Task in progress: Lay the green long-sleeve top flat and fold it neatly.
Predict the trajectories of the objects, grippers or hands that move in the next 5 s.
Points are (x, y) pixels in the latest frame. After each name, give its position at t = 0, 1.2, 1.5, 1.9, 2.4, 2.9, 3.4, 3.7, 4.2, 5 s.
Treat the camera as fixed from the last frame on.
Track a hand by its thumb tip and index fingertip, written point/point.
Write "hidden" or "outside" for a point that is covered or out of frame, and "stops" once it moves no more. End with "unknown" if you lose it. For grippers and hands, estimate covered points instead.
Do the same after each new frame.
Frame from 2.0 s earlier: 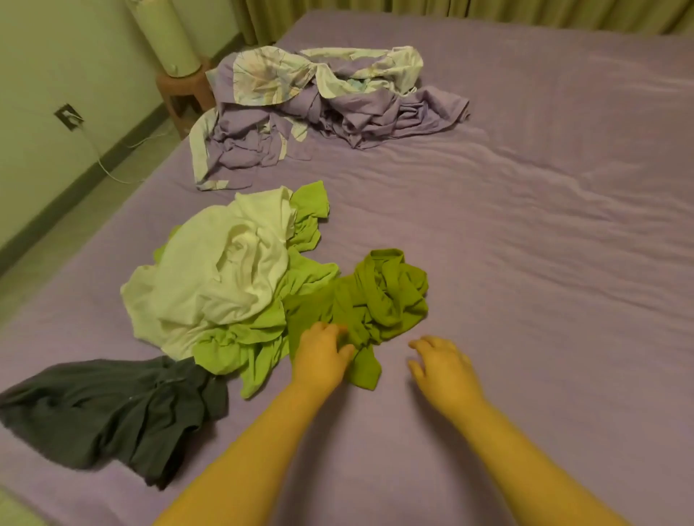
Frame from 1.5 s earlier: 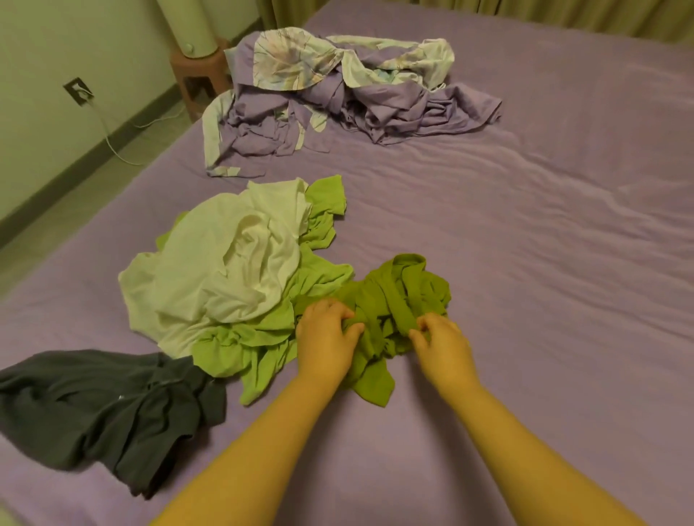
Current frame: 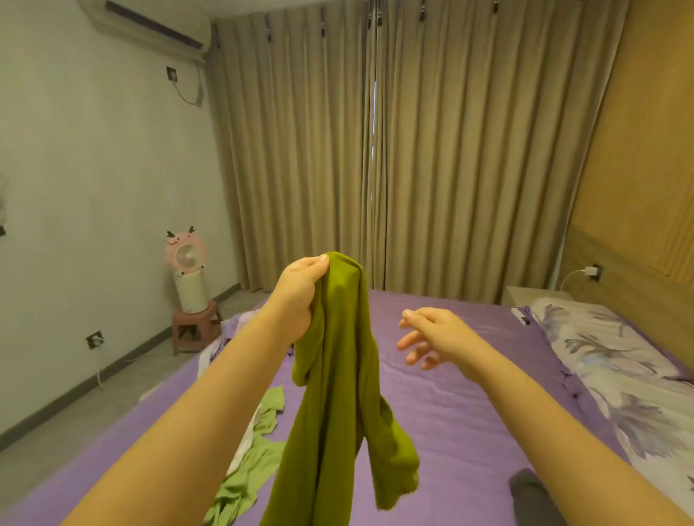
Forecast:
olive-green long-sleeve top: (334, 401) (356, 411) (369, 409) (375, 420) (346, 414) (359, 419) (382, 420) (387, 413) (397, 420) (381, 396)
left hand: (326, 257)/(339, 262) (347, 340)/(340, 336) (377, 320)/(380, 313) (365, 298)/(373, 302) (378, 293)/(381, 280) (335, 257)/(353, 245) (337, 266)/(335, 260) (328, 243)/(317, 244) (356, 260)/(353, 247) (368, 252)/(395, 254)
right hand: (404, 311)/(400, 327) (393, 283)/(379, 283) (395, 293)/(383, 295) (388, 313)/(383, 309) (411, 370)/(406, 350) (422, 367)/(414, 375) (473, 315)/(457, 316) (451, 353)/(453, 299) (434, 294)/(437, 289) (405, 333)/(398, 306)

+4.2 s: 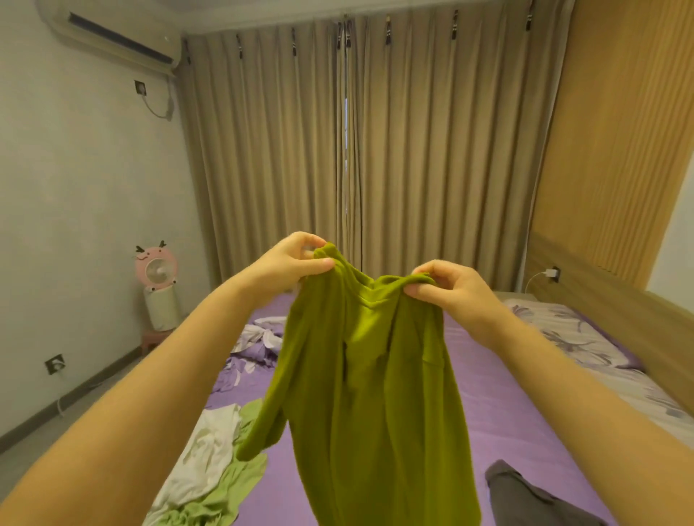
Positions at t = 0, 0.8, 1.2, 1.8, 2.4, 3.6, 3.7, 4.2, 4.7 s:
olive-green long-sleeve top: (374, 407) (360, 386) (371, 405) (376, 428) (392, 440) outside outside outside outside
left hand: (332, 262)/(329, 250) (344, 254)/(368, 255) (320, 290)/(331, 286) (316, 328)/(307, 303) (291, 300)/(302, 298) (289, 499)/(289, 501) (291, 502)/(290, 500) (318, 473)/(308, 472) (331, 433)/(327, 436)
right hand: (404, 290)/(406, 285) (379, 327)/(373, 303) (389, 316)/(392, 293) (461, 327)/(454, 308) (448, 341)/(471, 335) (409, 507)/(407, 515) (405, 516)/(406, 520) (415, 501)/(419, 508) (416, 459)/(419, 464)

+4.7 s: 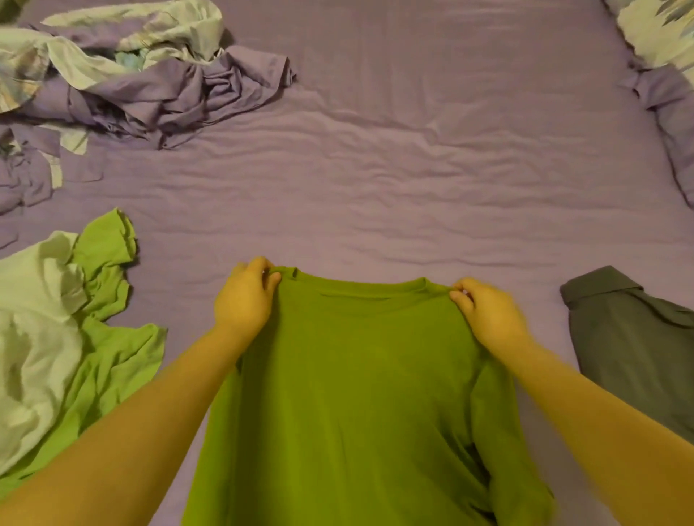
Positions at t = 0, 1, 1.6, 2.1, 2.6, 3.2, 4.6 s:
olive-green long-sleeve top: (363, 434) (365, 417) (375, 415) (383, 415) (385, 403) (368, 407) (341, 408)
left hand: (276, 272)/(269, 274) (439, 313)/(450, 295) (484, 343)/(462, 270) (490, 339)/(467, 270) (531, 325)/(527, 314) (474, 340)/(478, 309) (188, 384)/(192, 375)
right hand: (452, 292)/(455, 294) (471, 374)/(491, 352) (538, 356)/(546, 343) (605, 332)/(613, 335) (610, 356)/(604, 355) (612, 333)/(618, 314) (244, 300)/(240, 294)

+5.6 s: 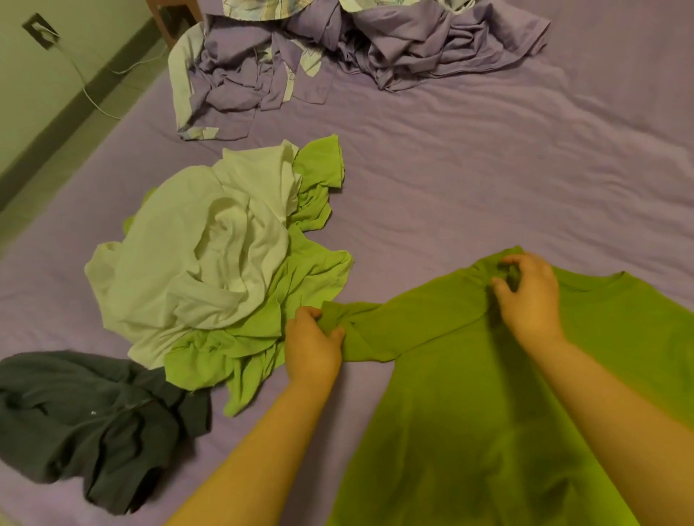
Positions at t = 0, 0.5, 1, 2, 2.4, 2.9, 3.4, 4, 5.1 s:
olive-green long-sleeve top: (537, 434) (536, 425) (533, 414) (519, 389) (521, 384) (514, 375) (511, 374) (501, 377) (537, 431)
left hand: (340, 328)/(316, 314) (326, 301)/(334, 287) (322, 265)/(331, 257) (328, 234)/(325, 235) (325, 255)/(324, 250) (357, 251)/(357, 254) (336, 250)/(342, 263) (296, 221)/(296, 226) (385, 493)/(373, 434)
right hand: (496, 282)/(502, 265) (491, 270)/(490, 241) (480, 292)/(476, 277) (461, 248)/(459, 245) (484, 235)/(487, 236) (361, 239)/(357, 232) (359, 260)/(349, 257) (431, 212)/(432, 212) outside/(529, 515)

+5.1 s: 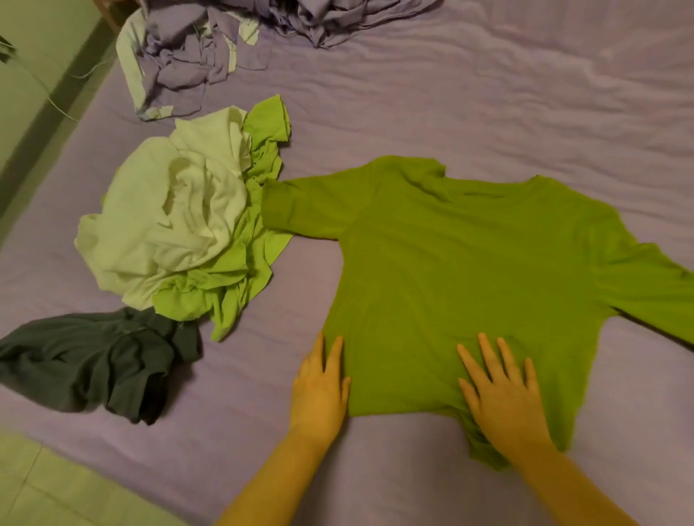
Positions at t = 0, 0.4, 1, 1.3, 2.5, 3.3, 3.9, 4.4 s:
olive-green long-sleeve top: (466, 309) (462, 318) (453, 360) (451, 352) (438, 371) (433, 375) (442, 355) (446, 356)
left hand: (349, 374)/(335, 333) (323, 392)/(323, 402) (308, 448)/(300, 459) (293, 443)/(295, 448) (254, 474)/(251, 504) (249, 474)/(240, 497) outside outside/(500, 506)
right hand: (463, 374)/(468, 378) (505, 482)/(510, 455) outside (543, 509)/(554, 484) (371, 487)/(369, 457) outside outside outside

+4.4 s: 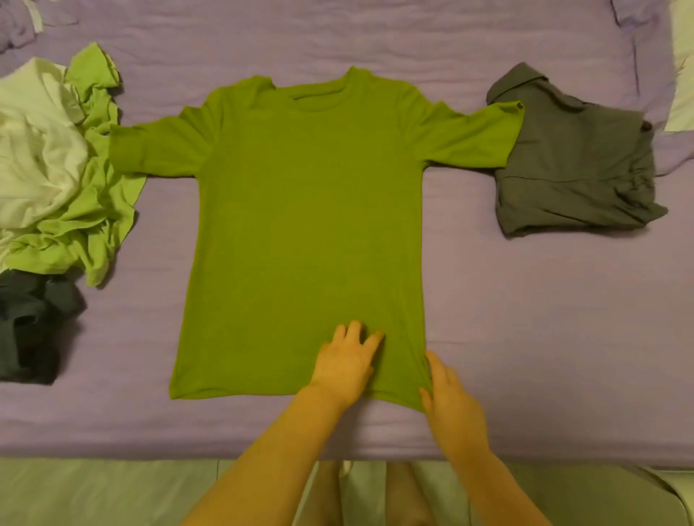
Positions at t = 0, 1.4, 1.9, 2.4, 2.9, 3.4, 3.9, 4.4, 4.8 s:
olive-green long-sleeve top: (309, 233) (308, 198) (307, 169) (308, 203) (318, 196) (315, 190) (313, 200) (326, 239) (326, 239)
left hand: (368, 364)/(376, 331) (429, 141)/(423, 116) (360, 55)/(398, 83) (327, 117)/(316, 106) (175, 123)/(180, 114) (144, 134)/(133, 139) (242, 84)/(253, 107) (253, 166)/(244, 135) (287, 270)/(288, 242)
right hand: (423, 383)/(431, 346) (493, 129)/(539, 111) (389, 89)/(398, 68) (371, 135)/(392, 132) (243, 165)/(239, 135) (199, 173)/(196, 131) (273, 117)/(261, 121) (287, 174)/(299, 134) (312, 282)/(310, 253)

